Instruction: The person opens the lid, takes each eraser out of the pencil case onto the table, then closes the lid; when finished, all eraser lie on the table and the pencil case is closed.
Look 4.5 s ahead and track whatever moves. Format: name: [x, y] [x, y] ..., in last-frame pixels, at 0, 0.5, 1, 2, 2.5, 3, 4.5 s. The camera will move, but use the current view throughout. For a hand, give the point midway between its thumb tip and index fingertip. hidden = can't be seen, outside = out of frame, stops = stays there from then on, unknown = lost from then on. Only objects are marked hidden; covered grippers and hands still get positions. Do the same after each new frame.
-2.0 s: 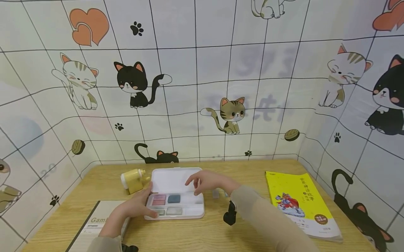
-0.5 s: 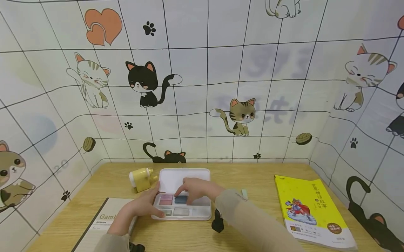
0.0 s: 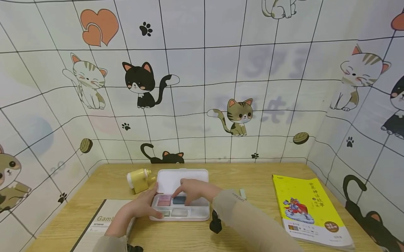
dark blue eraser: [179, 200] [179, 200] [181, 199] [198, 189] [218, 186] [241, 183] [254, 190]
right hand: [181, 203] [181, 203] [184, 201] [200, 191] [220, 188] [242, 185] [256, 192]

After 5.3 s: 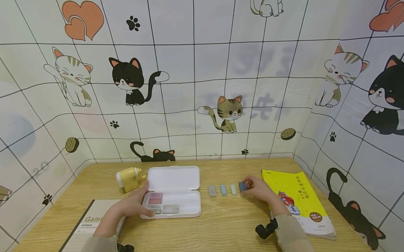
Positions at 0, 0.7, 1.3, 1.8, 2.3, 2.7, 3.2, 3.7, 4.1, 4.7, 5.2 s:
right hand: [244, 189] [244, 189] [244, 189] [243, 184] [220, 184] [197, 194] [179, 202] [173, 207] stops

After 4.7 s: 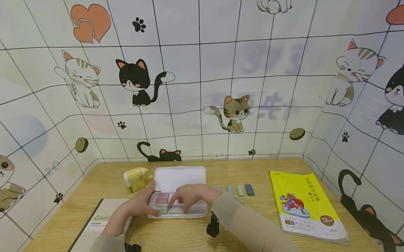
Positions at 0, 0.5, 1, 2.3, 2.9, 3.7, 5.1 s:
off-white eraser: [177, 210] [176, 209] [177, 208] [191, 191] [207, 193] [218, 202] [221, 209]
right hand: [180, 211] [180, 210] [179, 210] [193, 192] [208, 195] [220, 204] [222, 211]

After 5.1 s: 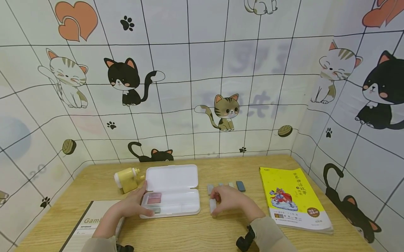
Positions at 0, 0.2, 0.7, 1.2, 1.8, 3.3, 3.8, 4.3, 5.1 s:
gray-green eraser: [155, 210] [155, 210] [155, 210] [155, 210] [155, 210] [155, 210] [153, 210] [156, 208] [163, 202]
right hand: [214, 208] [214, 208] [213, 207] [199, 198] [170, 198] [156, 211] [156, 212] [159, 210] [165, 204]

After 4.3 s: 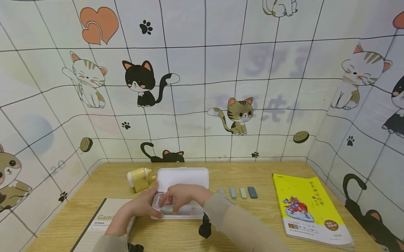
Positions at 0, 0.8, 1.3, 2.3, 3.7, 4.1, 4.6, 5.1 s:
gray-green eraser: [167, 209] [174, 204] [185, 202] [221, 202] [238, 208] stops
right hand: [170, 211] [176, 205] [186, 204] [222, 205] [240, 211] stops

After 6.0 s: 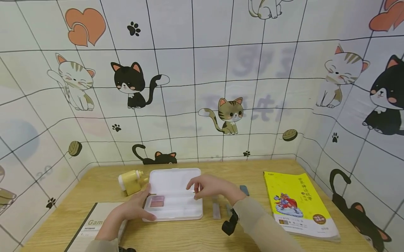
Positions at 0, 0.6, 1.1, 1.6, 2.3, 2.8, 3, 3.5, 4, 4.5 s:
pink eraser: [157, 204] [157, 204] [157, 204] [157, 204] [156, 204] [157, 204] [157, 203] [165, 199] [172, 198] [179, 198]
right hand: [193, 195] [171, 196] [165, 200] [161, 202] [160, 204] [160, 204] [161, 204] [168, 199] [175, 199] [181, 198]

